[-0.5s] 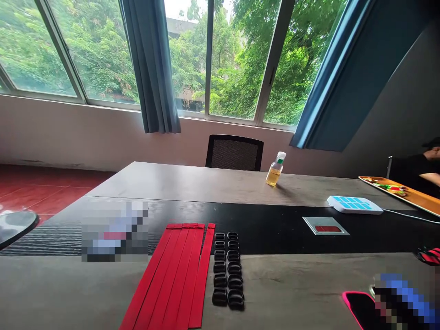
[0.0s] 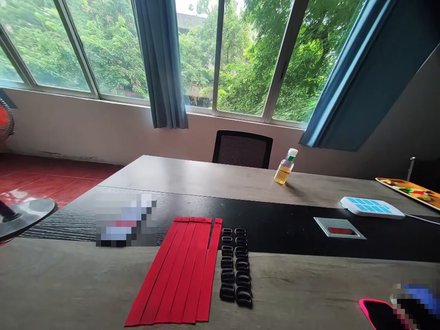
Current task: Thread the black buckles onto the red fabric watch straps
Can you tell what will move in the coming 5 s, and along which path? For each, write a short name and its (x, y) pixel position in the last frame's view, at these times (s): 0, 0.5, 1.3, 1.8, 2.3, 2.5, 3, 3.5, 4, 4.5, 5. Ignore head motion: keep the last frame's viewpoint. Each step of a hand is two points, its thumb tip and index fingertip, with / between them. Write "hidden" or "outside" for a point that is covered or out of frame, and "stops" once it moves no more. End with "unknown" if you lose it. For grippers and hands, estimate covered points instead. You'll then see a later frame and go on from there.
red fabric watch strap: (210, 266) (210, 266) (214, 260) (224, 232) (233, 212) (250, 219) (271, 278) (265, 296) (262, 298) (268, 318) outside
black buckle: (244, 298) (244, 298) (244, 298) (244, 298) (244, 298) (244, 298) (244, 298) (251, 322) (247, 326) (233, 310) (243, 329)

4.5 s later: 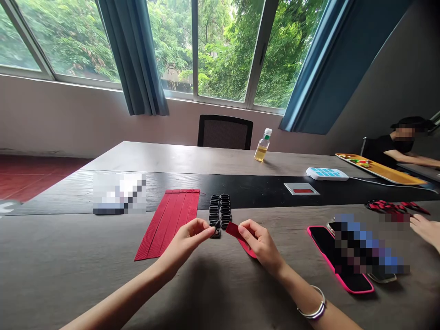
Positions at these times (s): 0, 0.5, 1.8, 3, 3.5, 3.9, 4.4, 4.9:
red fabric watch strap: (243, 242) (234, 250) (238, 261) (227, 253) (227, 254) (226, 255) (228, 256) (231, 251)
black buckle: (215, 226) (222, 232) (234, 248) (236, 254) (234, 255) (233, 255) (234, 255) (228, 262)
black buckle: (215, 235) (215, 235) (215, 235) (212, 239) (222, 236) (223, 235) (223, 235) (226, 239)
left hand: (215, 228)/(209, 236) (223, 232)/(214, 238) (189, 241)/(192, 240) (210, 241)/(215, 235) (223, 239)/(227, 237) (222, 238)/(225, 238) (222, 238)/(226, 236) (225, 244)/(227, 242)
right hand: (237, 226)/(238, 237) (229, 232)/(230, 244) (230, 238)/(236, 245) (231, 231)/(231, 240) (230, 231)/(231, 239) (232, 229)/(233, 238) (233, 228)/(233, 238) (231, 230)/(227, 231)

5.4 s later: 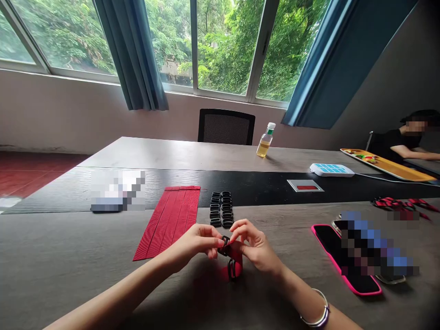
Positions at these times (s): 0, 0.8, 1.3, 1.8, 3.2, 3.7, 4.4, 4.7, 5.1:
red fabric watch strap: (236, 259) (231, 250) (224, 249) (222, 236) (230, 235) (229, 240) (235, 231) (234, 238) (229, 245)
black buckle: (232, 270) hidden hidden hidden (221, 233) (219, 240) (219, 230) (221, 235) (227, 244)
black buckle: (225, 246) (226, 248) (226, 244) (239, 236) (236, 237) (235, 241) (248, 231) (228, 236) (234, 245)
left hand: (226, 244)/(221, 247) (229, 245)/(225, 248) (229, 243)/(227, 240) (222, 229)/(215, 225) (226, 228)/(228, 235) (230, 255)/(226, 235) (224, 241)/(230, 223) (225, 245)/(232, 225) (234, 260)/(240, 236)
right hand: (229, 244)/(231, 244) (228, 246)/(237, 242) (221, 250)/(230, 241) (231, 244)/(232, 230) (239, 232)/(238, 238) (237, 235)/(239, 237) (254, 225)/(253, 228) (245, 240)/(239, 237) (238, 244)/(239, 252)

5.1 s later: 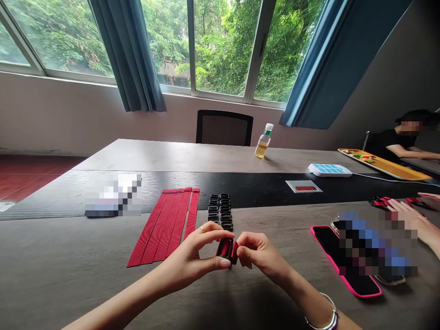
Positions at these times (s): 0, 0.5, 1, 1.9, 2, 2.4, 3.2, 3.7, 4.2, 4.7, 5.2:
red fabric watch strap: (227, 249) (227, 253) (229, 259) (218, 258) (216, 256) (217, 255) (218, 249) (218, 250) (217, 251) (220, 260) (216, 271)
black buckle: (224, 248) (224, 252) (227, 259) (219, 254) (219, 253) (221, 254) (225, 250) hidden hidden hidden hidden
black buckle: (232, 250) (231, 254) (232, 261) (224, 253) (224, 251) (226, 254) (228, 249) (231, 250) hidden hidden hidden
left hand: (232, 266)/(238, 240) (232, 272)/(237, 246) (235, 280)/(238, 250) (233, 264)/(234, 256) (233, 260)/(235, 255) (234, 264)/(235, 255) (235, 265)/(227, 248) (234, 268)/(228, 250) (235, 267)/(228, 250) (237, 282)/(232, 260) (238, 294)/(227, 267)
right hand: (236, 249)/(237, 256) (234, 252)/(235, 259) (234, 257)/(241, 267) (230, 258)/(232, 260) (230, 257)/(232, 262) (242, 248)/(240, 252) (232, 249)/(235, 251) (231, 248)/(234, 255) (229, 249)/(235, 257) (237, 261)/(230, 246) (231, 268)/(229, 253)

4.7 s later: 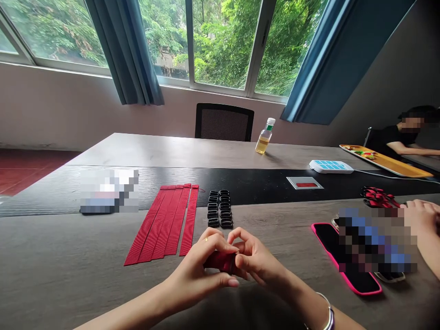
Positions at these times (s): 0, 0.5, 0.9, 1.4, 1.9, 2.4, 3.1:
red fabric watch strap: (221, 260) (217, 272) (216, 253) (201, 260) (209, 243) (220, 255) (229, 250)
black buckle: hidden hidden (226, 251) (209, 238) (216, 238) (227, 249) (232, 250)
black buckle: hidden hidden (231, 252) (213, 238) (221, 239) (231, 249) (245, 251)
left hand: (239, 284)/(233, 260) (239, 297)/(228, 267) (235, 264)/(228, 238) (210, 228)/(200, 233) (212, 240)/(213, 235) (224, 245)/(220, 255) (226, 246)/(220, 255)
right hand: (238, 263)/(230, 245) (232, 270)/(230, 252) (233, 251)/(236, 245) (226, 245)/(225, 246) (223, 252)/(220, 234) (224, 264)/(223, 240) (230, 261)/(230, 244)

